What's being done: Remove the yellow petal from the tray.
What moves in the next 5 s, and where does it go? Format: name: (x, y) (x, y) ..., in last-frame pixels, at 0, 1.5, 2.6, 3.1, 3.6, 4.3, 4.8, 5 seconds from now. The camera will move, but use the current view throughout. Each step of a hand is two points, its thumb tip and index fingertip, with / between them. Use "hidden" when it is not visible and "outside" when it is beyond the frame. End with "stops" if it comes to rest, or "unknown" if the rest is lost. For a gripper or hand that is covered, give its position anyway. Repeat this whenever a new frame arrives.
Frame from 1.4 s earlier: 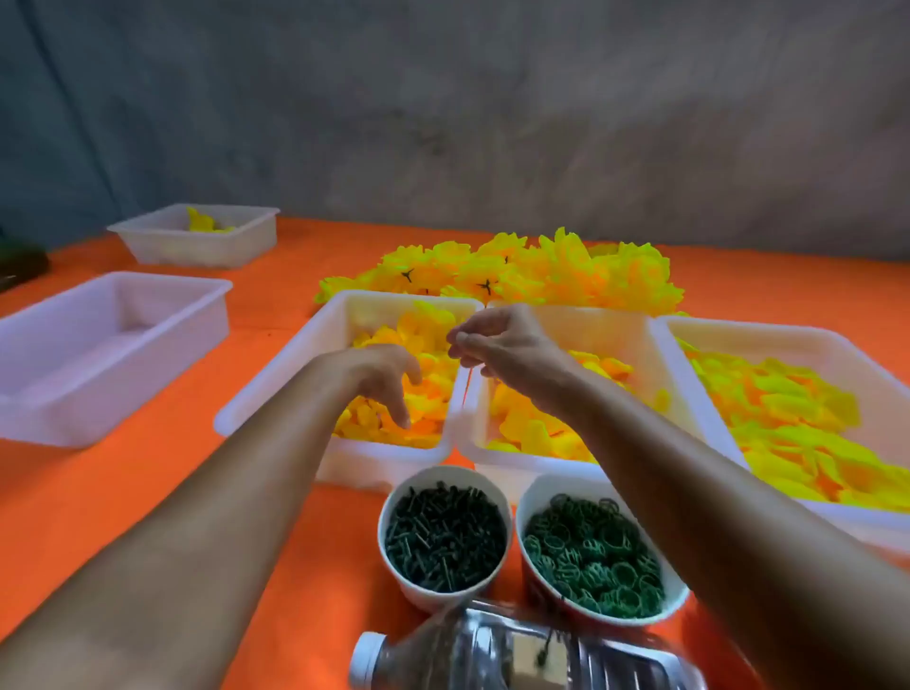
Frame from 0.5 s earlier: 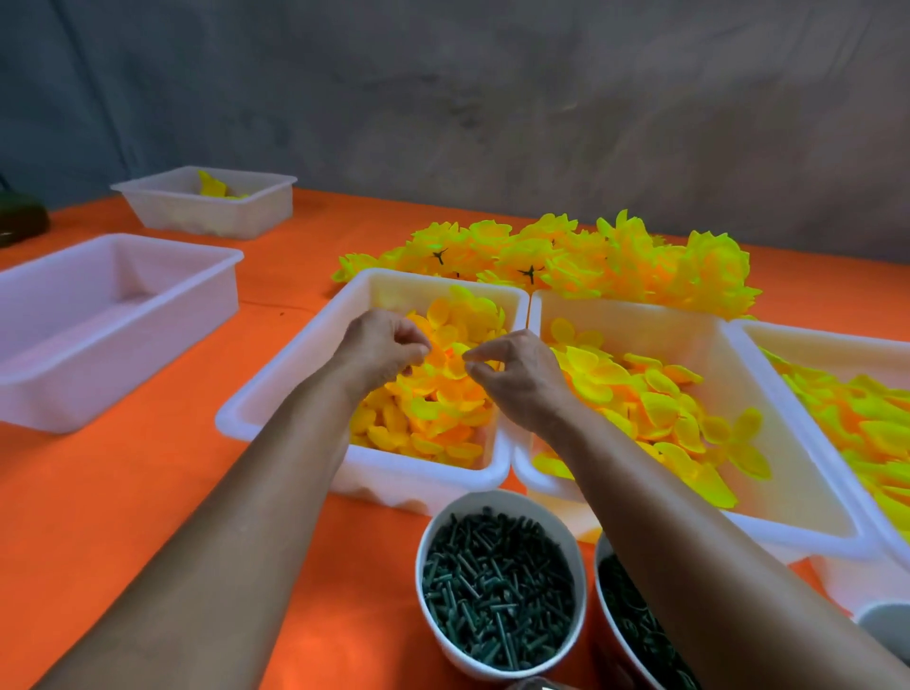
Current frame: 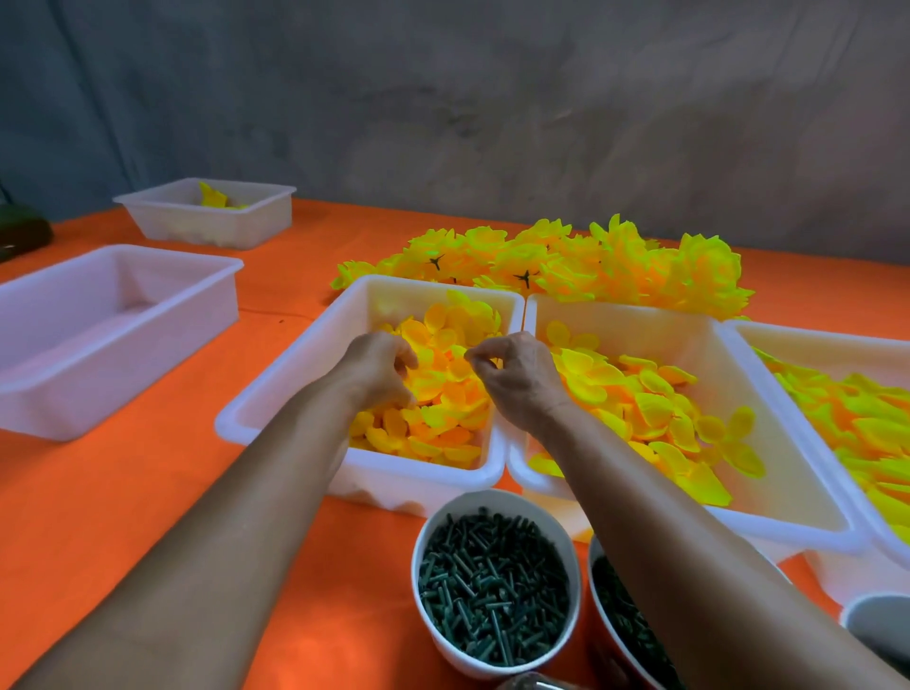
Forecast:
small yellow four-lobed fabric petal: hidden (440, 381) (469, 317) (460, 322) (469, 328) hidden hidden hidden
yellow rounded four-lobed fabric petal: hidden hidden hidden hidden hidden hidden (613, 356) (641, 361)
left hand: (415, 402)/(415, 368) (461, 375)/(449, 383) (444, 288)/(448, 312) (458, 318)/(453, 328) (453, 326)/(446, 355) (445, 381)/(438, 391) (466, 352)/(430, 373) (480, 323)/(453, 333)
right hand: (474, 350)/(465, 353) (472, 348)/(462, 350) (463, 336)/(466, 351) (475, 321)/(465, 336) (469, 330)/(473, 342) (582, 417)/(580, 371) (626, 354)/(635, 372) (639, 360)/(646, 376)

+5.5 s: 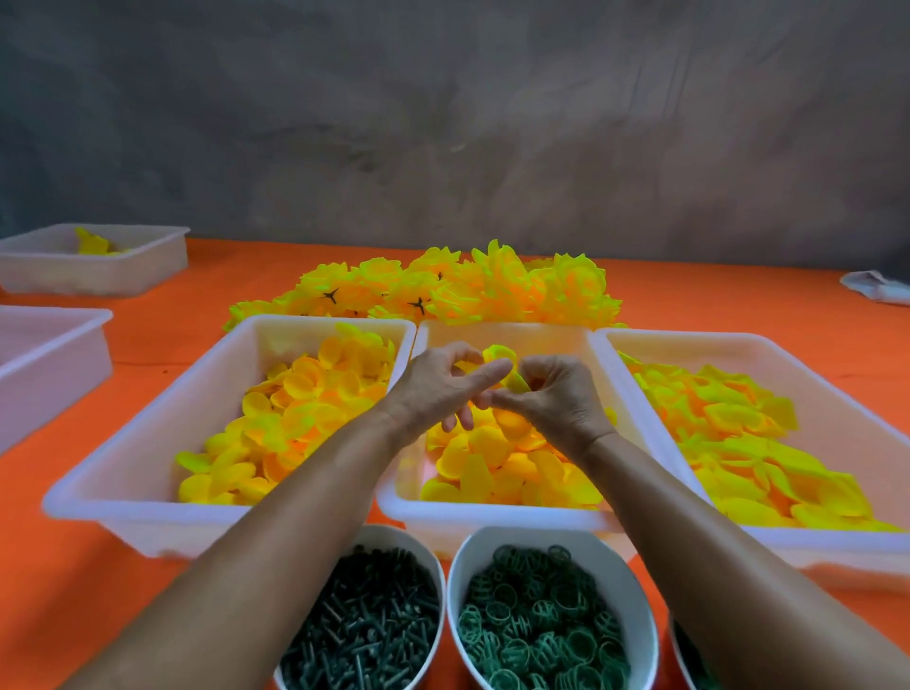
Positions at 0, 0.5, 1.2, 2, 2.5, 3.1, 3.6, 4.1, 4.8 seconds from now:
yellow rounded four-lobed fabric petal: (502, 368) (493, 364) (455, 337) (455, 334) (461, 349) (475, 357) (483, 356) (477, 354) (451, 337)
yellow rounded four-lobed fabric petal: hidden hidden (539, 375) (491, 442) stops
left hand: (508, 360)/(491, 359) (471, 380)/(473, 354) (443, 343)/(446, 339) (443, 340)/(441, 339) (459, 347)/(457, 351) (470, 361)/(466, 349) (487, 375)/(484, 368) (462, 372)/(468, 349) (446, 335)/(440, 334)
right hand: (475, 396)/(527, 401) (499, 363)/(519, 376) (538, 340)/(550, 356) (479, 393)/(502, 389) (489, 376)/(491, 376) (486, 377)/(496, 384) (473, 395)/(496, 395) (512, 357)/(513, 347) (517, 357)/(529, 347)

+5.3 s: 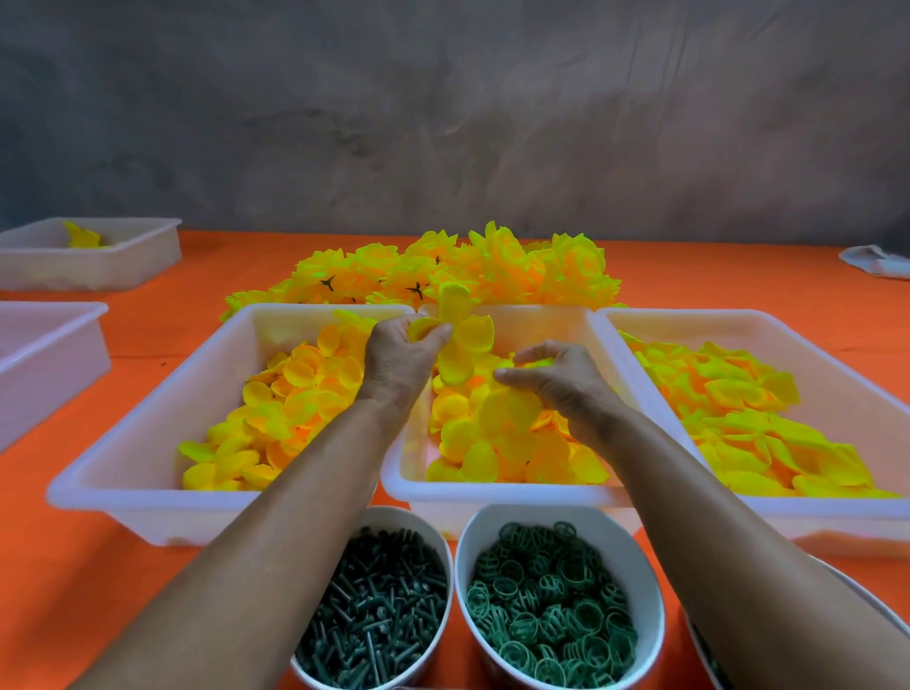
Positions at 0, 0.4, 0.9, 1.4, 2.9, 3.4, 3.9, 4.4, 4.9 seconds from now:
yellow rounded four-lobed fabric petal: (454, 333) (453, 342) (479, 380) hidden hidden hidden hidden hidden hidden
yellow rounded four-lobed fabric petal: (512, 401) (504, 445) hidden hidden hidden hidden hidden hidden hidden
yellow pointed fabric petal stack: hidden hidden hidden hidden (693, 364) (699, 363) (680, 355) (677, 332) (645, 339)
left hand: (449, 322)/(449, 332) (446, 328)/(433, 307) (475, 351)/(468, 331) (591, 350)/(587, 334) (627, 340)/(618, 354) (663, 369)/(649, 355) (692, 397)/(674, 357) (694, 367)/(675, 343) (654, 361)/(671, 347)
right hand: (490, 372)/(506, 363) (482, 410)/(497, 398) (546, 347)/(537, 348) (726, 370)/(725, 366) (699, 373)/(701, 382) (694, 377)/(690, 361) (681, 365)/(691, 363) (677, 368)/(684, 383) (666, 369)/(668, 366)

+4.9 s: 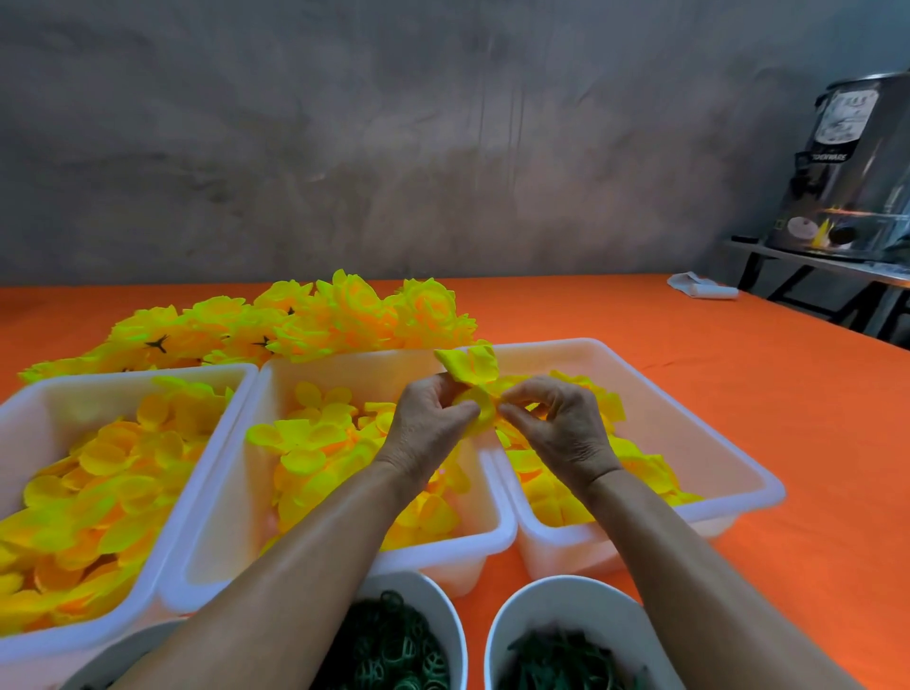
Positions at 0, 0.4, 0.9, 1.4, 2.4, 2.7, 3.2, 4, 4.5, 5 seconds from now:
yellow pointed fabric petal stack: (473, 380) (480, 385) (493, 380) (489, 373) (508, 371) (486, 392) (484, 384) (477, 405) (471, 396) (471, 400)
left hand: (482, 400)/(494, 386) (507, 418)/(494, 397) (477, 384)/(482, 398) (468, 381)/(475, 397) (498, 370)/(493, 396) (496, 397)/(486, 390) (476, 398)/(483, 367) (485, 380)/(483, 402) (472, 372)/(491, 386) (471, 376)/(493, 367)
right hand: (497, 406)/(498, 403) (508, 389)/(509, 399) (527, 379)/(521, 396) (626, 382)/(613, 389) (515, 389)/(524, 401) (499, 413)/(510, 414) (507, 398)/(513, 376) (514, 416)/(518, 419) (470, 383)/(484, 378) (468, 388)/(482, 381)

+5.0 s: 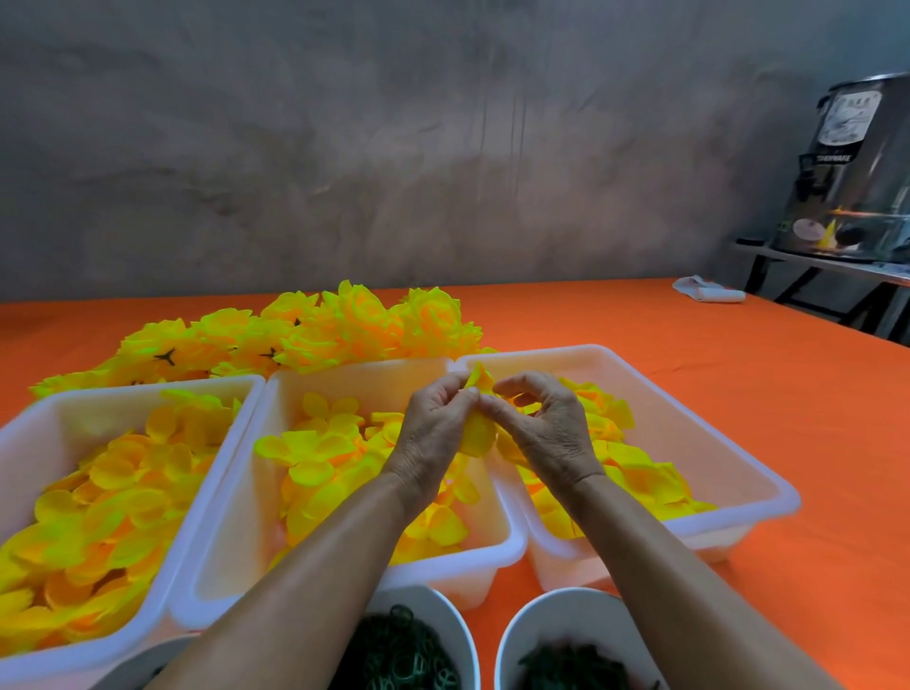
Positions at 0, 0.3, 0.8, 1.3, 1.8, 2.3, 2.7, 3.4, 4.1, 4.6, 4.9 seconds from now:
yellow pointed fabric petal stack: (478, 410) (486, 420) (495, 413) (499, 416) (465, 398) (455, 386) (456, 384) (489, 417) (493, 424) (498, 417) (497, 411)
yellow pointed fabric petal: hidden hidden hidden hidden (527, 402) (572, 388) (566, 410) hidden hidden hidden hidden
left hand: (478, 386)/(500, 377) (482, 392)/(504, 380) (477, 396)/(473, 361) (479, 403)/(500, 398) (461, 383)/(468, 363) (438, 376)/(441, 355) (434, 374)/(435, 343) (497, 406)/(510, 376) (499, 417)/(517, 385) (503, 397)/(486, 395) (491, 404)/(487, 397)
right hand: (475, 397)/(489, 390) (479, 406)/(490, 407) (514, 379)/(513, 397) (520, 393)/(523, 385) (540, 391)/(544, 387) (589, 388)/(590, 400) (575, 409)/(591, 396) (481, 399)/(493, 393) (484, 400)/(492, 397) (500, 391)/(497, 406) (507, 386)/(508, 401)

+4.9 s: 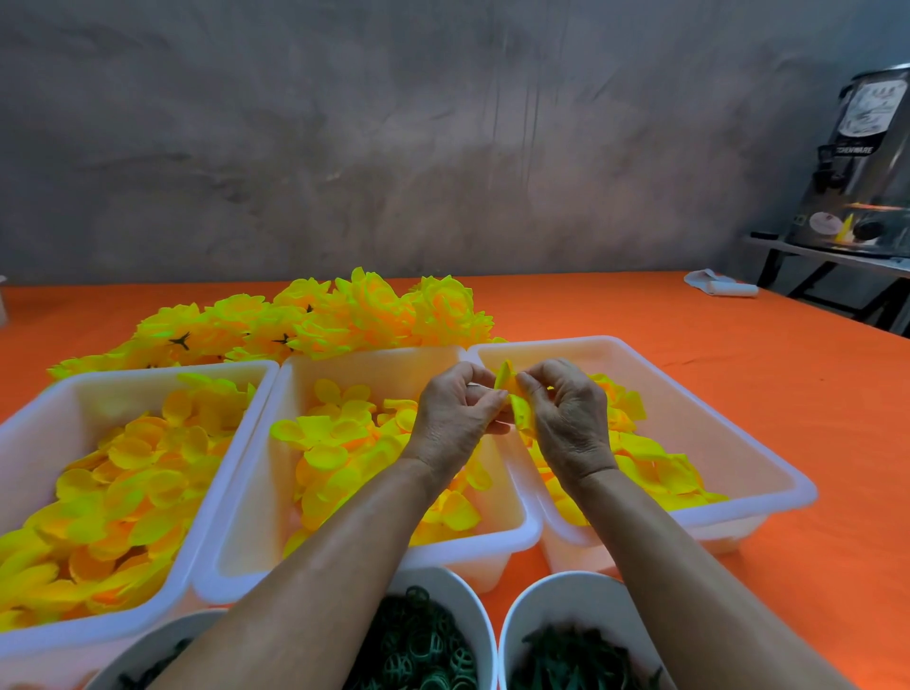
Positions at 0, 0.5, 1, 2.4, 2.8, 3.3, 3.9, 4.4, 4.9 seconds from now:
yellow pointed fabric petal stack: (512, 398) (502, 384) (513, 387) (454, 370) (471, 373) (493, 381) (496, 393) (510, 405) (508, 382)
yellow pointed fabric petal: hidden hidden hidden (585, 392) (561, 391) hidden hidden hidden hidden
left hand: (505, 392)/(502, 385) (481, 372)/(479, 370) (500, 380)/(493, 380) (434, 366)/(432, 359) (451, 366)/(448, 358) (467, 368)/(467, 364) (491, 374)/(495, 381) (507, 383)/(509, 383) (475, 382)/(478, 384)
right hand: (522, 374)/(523, 389) (539, 359)/(538, 379) (516, 380)/(526, 395) (594, 386)/(616, 370) (555, 385)/(592, 372) (548, 383)/(571, 361) (488, 388)/(507, 377) (504, 383)/(512, 396) (549, 361)/(547, 379)

